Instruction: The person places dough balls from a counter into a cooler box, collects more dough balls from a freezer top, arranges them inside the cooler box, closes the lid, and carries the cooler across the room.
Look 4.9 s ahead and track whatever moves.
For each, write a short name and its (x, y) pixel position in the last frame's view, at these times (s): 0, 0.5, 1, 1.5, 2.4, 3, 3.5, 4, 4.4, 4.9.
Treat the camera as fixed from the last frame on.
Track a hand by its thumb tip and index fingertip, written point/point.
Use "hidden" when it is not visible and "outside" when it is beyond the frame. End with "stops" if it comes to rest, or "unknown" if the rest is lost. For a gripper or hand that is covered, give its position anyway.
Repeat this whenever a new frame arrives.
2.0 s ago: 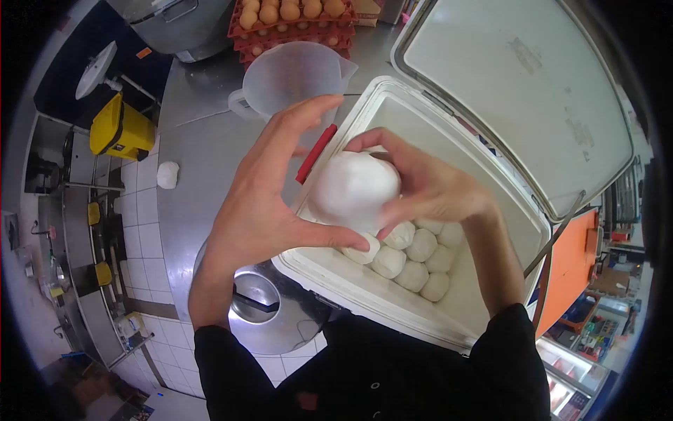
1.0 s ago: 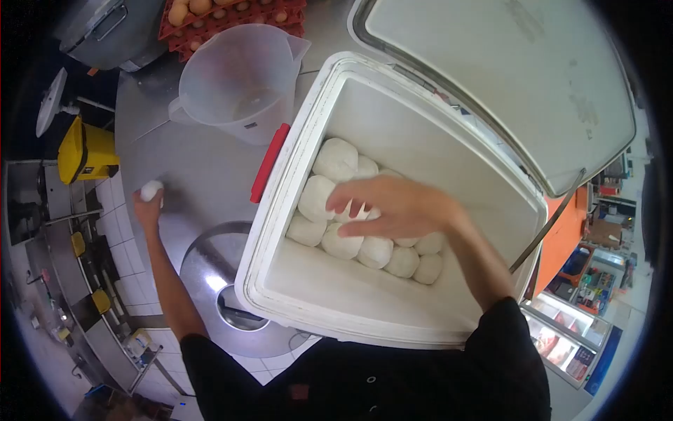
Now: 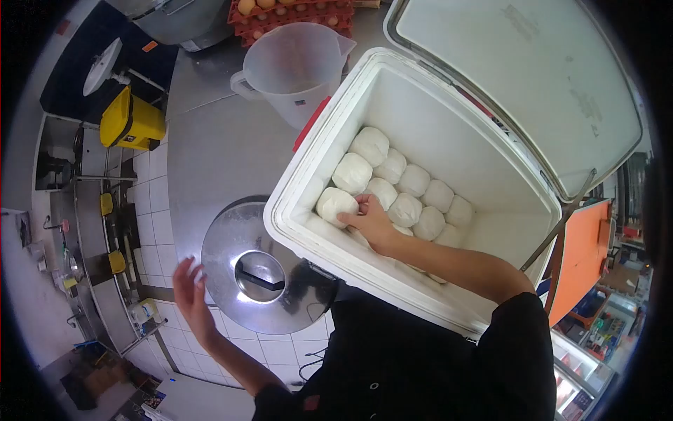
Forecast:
white dough ball: hidden hidden hidden hidden outside outside outside outside (143, 416) (147, 417)
left hand: (200, 281)/(183, 260) (225, 352)/(206, 333) outside outside outside outside outside outside outside/(149, 420) outside
right hand: (339, 215)/(352, 199) (308, 269)/(311, 259) (233, 319)/(230, 300) (264, 385)/(262, 379) (174, 409)/(173, 406) outside outside outside (149, 417)/(147, 417) outside

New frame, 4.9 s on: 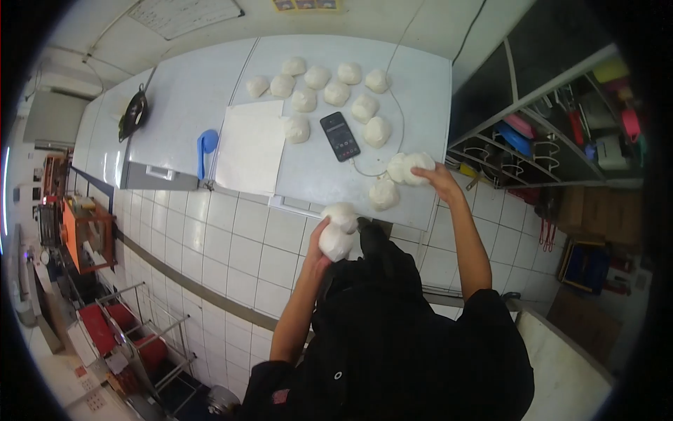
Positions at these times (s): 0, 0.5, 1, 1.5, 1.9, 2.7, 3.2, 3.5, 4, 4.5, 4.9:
white dough ball: (340, 218) (372, 201) (359, 211) (219, 321) (186, 332) (118, 329) (100, 323) (91, 310) (87, 319) (86, 323) (92, 318)
white dough ball: (335, 242) (369, 221) (353, 228) (233, 334) (196, 342) (123, 335) (103, 328) (92, 312) (86, 318) (87, 326) (91, 318)
white dough ball: (419, 168) (404, 178) (402, 202) (222, 275) (185, 305) (114, 314) (97, 311) (90, 297) (82, 301) stops
white dough ball: (400, 167) (392, 185) (384, 201) (224, 272) (189, 313) (118, 316) (100, 312) (94, 299) (86, 303) (90, 298) (84, 297)
white dough ball: (384, 193) hidden hidden hidden hidden (123, 317) (105, 315) (96, 299) (86, 302) (88, 298) (83, 298)
left hand: (325, 216)/(344, 214) (363, 197)/(373, 190) (350, 205)/(366, 206) (209, 324)/(223, 309) (181, 339)/(188, 327) (116, 334)/(119, 326) (99, 326)/(101, 321) (89, 313)/(93, 310) (86, 321)/(88, 318) (84, 324)/(87, 323) (90, 320)/(94, 318)
right hand: (415, 175)/(415, 168) (407, 178)/(403, 169) (412, 198)/(393, 193) (224, 259)/(214, 264) (180, 294)/(186, 307) (110, 310)/(119, 316) (95, 308)/(101, 310) (88, 294)/(94, 298) (80, 298)/(86, 304) (84, 293)/(91, 299) (79, 293)/(85, 300)

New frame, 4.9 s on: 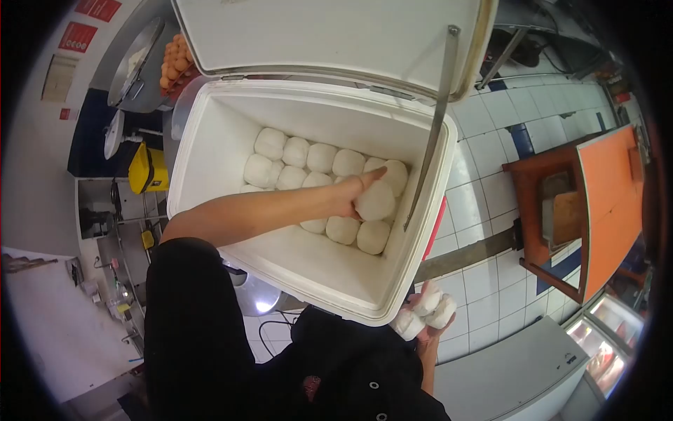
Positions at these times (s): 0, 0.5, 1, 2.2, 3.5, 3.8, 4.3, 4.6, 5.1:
white dough ball: (441, 310) (469, 316) (480, 264) (438, 268) (344, 203) stops
white dough ball: (426, 299) (458, 300) (455, 200) (333, 175) (358, 170) stops
white dough ball: (407, 323) (425, 324) (340, 255) (361, 239) (361, 239) (367, 242) (370, 243) (364, 239) (364, 239)
left hand: (386, 173)/(382, 187) (372, 181)/(365, 183) (331, 262)/(364, 209) (337, 174)/(344, 158) (347, 207)/(336, 181) (355, 248)/(384, 219) (357, 244)/(377, 240) (310, 190)/(324, 166) (251, 200)/(282, 192)
right hand: (461, 310)/(424, 284) (486, 317)/(459, 280) (525, 285)/(504, 204) (420, 288)/(452, 217) (426, 327)/(464, 285) (440, 323)/(469, 289) (423, 314)/(450, 279) (441, 311)/(461, 281) (442, 304)/(459, 277)

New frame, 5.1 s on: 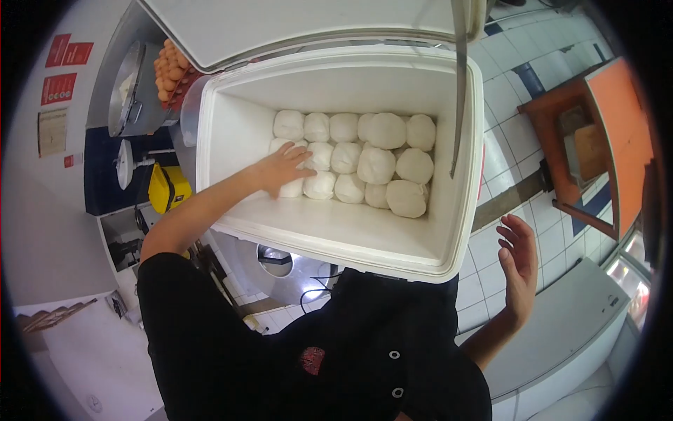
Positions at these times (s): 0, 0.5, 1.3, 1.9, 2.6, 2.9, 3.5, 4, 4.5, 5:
white dough ball: (284, 151) (290, 154) (318, 136) (421, 131) stops
white dough ball: (289, 185) (289, 185) (289, 185) (291, 184) (293, 182) (373, 164) (414, 167) stops
white dough ball: (289, 125) (289, 125) (289, 125) (289, 125) (289, 125) (289, 125) (290, 124) (326, 151) (418, 208) (413, 202)
left hand: (283, 185)/(313, 169) (289, 172)/(308, 159) (320, 158)/(321, 129) (410, 135)/(407, 122) (293, 198)/(297, 170) (374, 182)/(379, 150) (309, 134)/(314, 111) (317, 166)/(338, 137) (409, 224)/(429, 202) (303, 194)/(286, 183)
right hand: (502, 248)/(511, 217) (504, 252)/(512, 225) (489, 253)/(498, 226) (487, 249)/(495, 222) unknown

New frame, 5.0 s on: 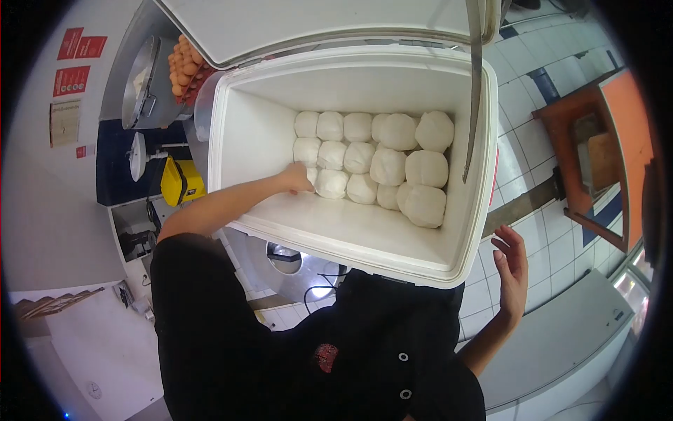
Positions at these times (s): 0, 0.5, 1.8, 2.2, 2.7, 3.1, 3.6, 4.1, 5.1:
white dough ball: (307, 180) (307, 176) (396, 129) stops
white dough ball: (306, 151) (306, 151) hidden (308, 155) (306, 154) (314, 139) (435, 135) stops
white dough ball: (307, 124) (307, 124) (307, 124) (307, 124) (307, 124) (307, 124) (307, 124) (306, 125) (414, 167)
left hand: (315, 193)/(298, 181) (305, 190)/(300, 165) (338, 125)/(329, 126) (309, 173)/(311, 139) (306, 171)/(310, 139) (312, 160)/(307, 129) (431, 159)/(423, 125) (307, 120)/(305, 131) (418, 177)/(409, 160)

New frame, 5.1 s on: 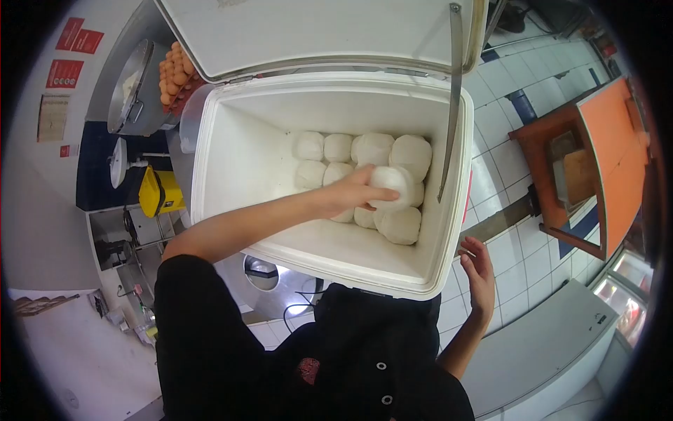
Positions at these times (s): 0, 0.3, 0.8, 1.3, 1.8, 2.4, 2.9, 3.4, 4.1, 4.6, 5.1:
white dough ball: (391, 187) (408, 192) stops
white dough ball: (309, 145) (309, 145) (309, 146) (311, 154) (404, 227) stops
white dough ball: (311, 203) (311, 203) (311, 203) (311, 203) (311, 203) (311, 203) (311, 204) (358, 214) stops
white dough ball: (309, 174) (309, 174) (309, 174) (309, 174) (309, 174) (309, 174) (309, 174) (309, 174) (311, 177) (339, 176) (367, 185)
left hand: (395, 197)/(387, 181) (417, 194)/(390, 175) (308, 135)/(293, 136) (323, 152)/(319, 148) (421, 240)/(384, 215) (318, 196)/(306, 196) (321, 208)/(315, 199) (362, 219)/(348, 209) (319, 169)/(306, 163) (347, 174)/(333, 166) (354, 155)/(340, 162)

